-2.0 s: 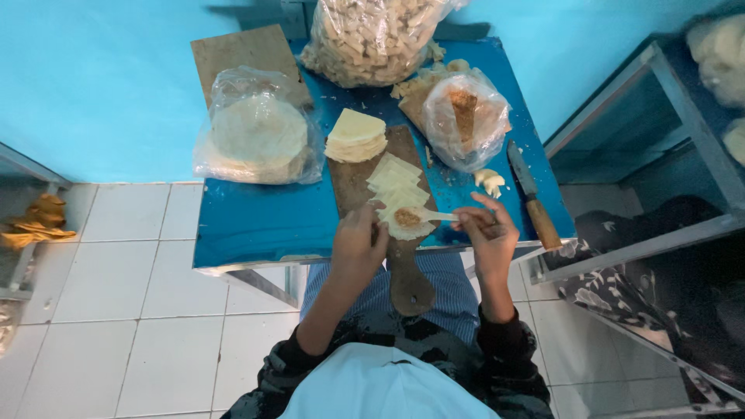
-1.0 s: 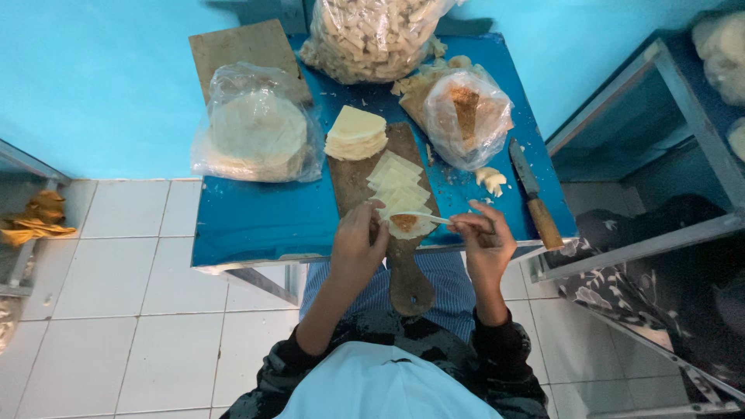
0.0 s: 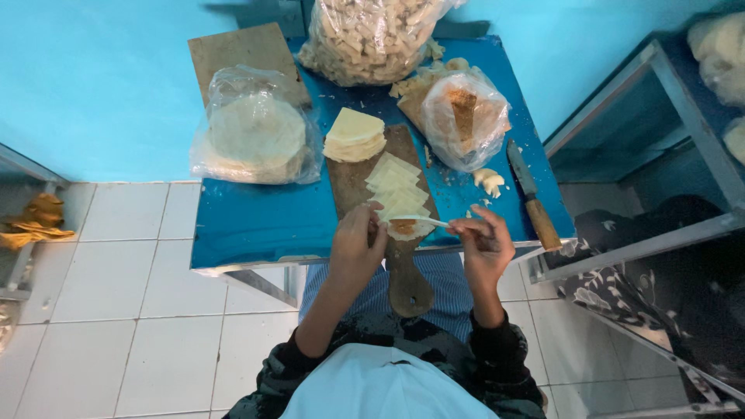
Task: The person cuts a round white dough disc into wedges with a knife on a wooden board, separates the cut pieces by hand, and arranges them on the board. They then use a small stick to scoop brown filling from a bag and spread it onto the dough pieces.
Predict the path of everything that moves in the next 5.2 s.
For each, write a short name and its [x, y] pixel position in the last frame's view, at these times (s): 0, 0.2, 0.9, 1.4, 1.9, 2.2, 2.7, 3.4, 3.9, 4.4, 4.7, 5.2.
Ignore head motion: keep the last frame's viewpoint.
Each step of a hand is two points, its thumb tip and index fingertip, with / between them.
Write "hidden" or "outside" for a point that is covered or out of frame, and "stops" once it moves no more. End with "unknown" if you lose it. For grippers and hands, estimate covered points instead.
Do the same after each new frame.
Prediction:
small white plastic spoon: [428, 220] [428, 220] [434, 218] [495, 139] [463, 132] stops
left hand: [385, 225]/[380, 212] [384, 225]/[379, 215] [385, 228]/[380, 212] [388, 221]/[391, 211] [397, 229]/[396, 217] [399, 233]/[399, 226] [399, 233]/[399, 227] [401, 227]/[398, 215] [397, 232]/[397, 209] [399, 236]/[398, 224] [396, 240]/[395, 231] [395, 233]/[397, 225]
right hand: [460, 225]/[474, 207] [460, 226]/[475, 208] [466, 224]/[480, 206] [523, 152]/[547, 133] [423, 231]/[442, 209] [424, 228]/[434, 208] [425, 230]/[439, 201] [413, 231]/[428, 203] [412, 236]/[424, 209] [411, 238]/[420, 209] [413, 240]/[414, 207] [411, 242]/[413, 218]

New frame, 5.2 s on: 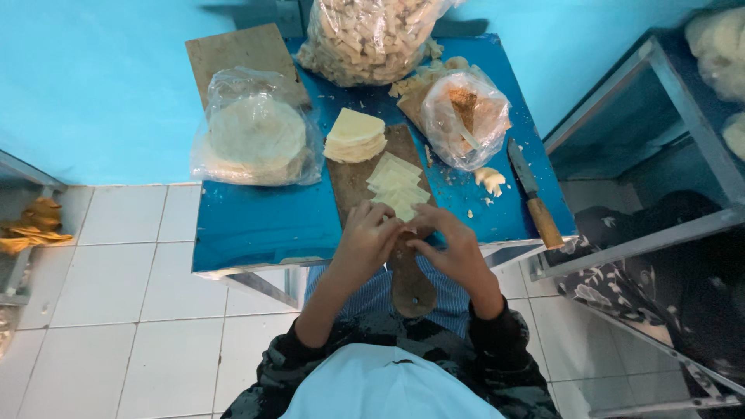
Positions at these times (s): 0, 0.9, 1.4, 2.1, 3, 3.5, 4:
thin dough wedge with brown filling: [406, 228] [405, 224] [406, 219] [402, 210] [400, 190] [406, 203] hidden
left hand: [397, 233]/[399, 226] [399, 229]/[397, 222] [395, 221]/[398, 217] [394, 220]/[395, 211] [395, 205]/[387, 181] [402, 210]/[383, 185] [384, 213]/[370, 194]
right hand: [413, 243]/[415, 219] [412, 230]/[410, 198] [419, 219]/[406, 181] [411, 216]/[405, 186] [411, 198]/[427, 163] [419, 201]/[435, 158] [463, 3]/outside

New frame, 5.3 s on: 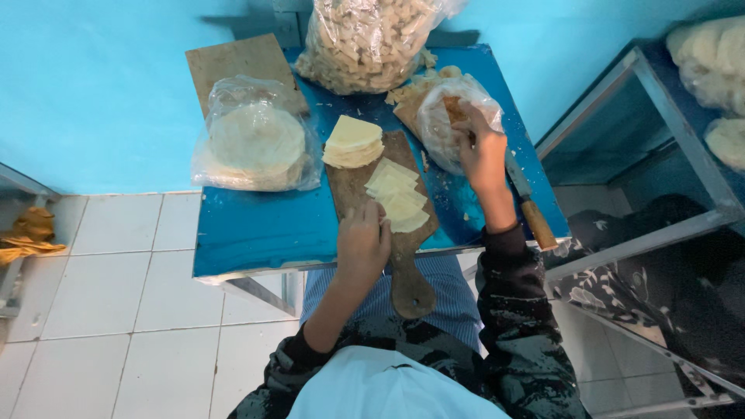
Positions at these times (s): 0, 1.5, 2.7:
right hand: [464, 133]/[465, 102] [457, 210]/[476, 186] [463, 207]/[478, 190]

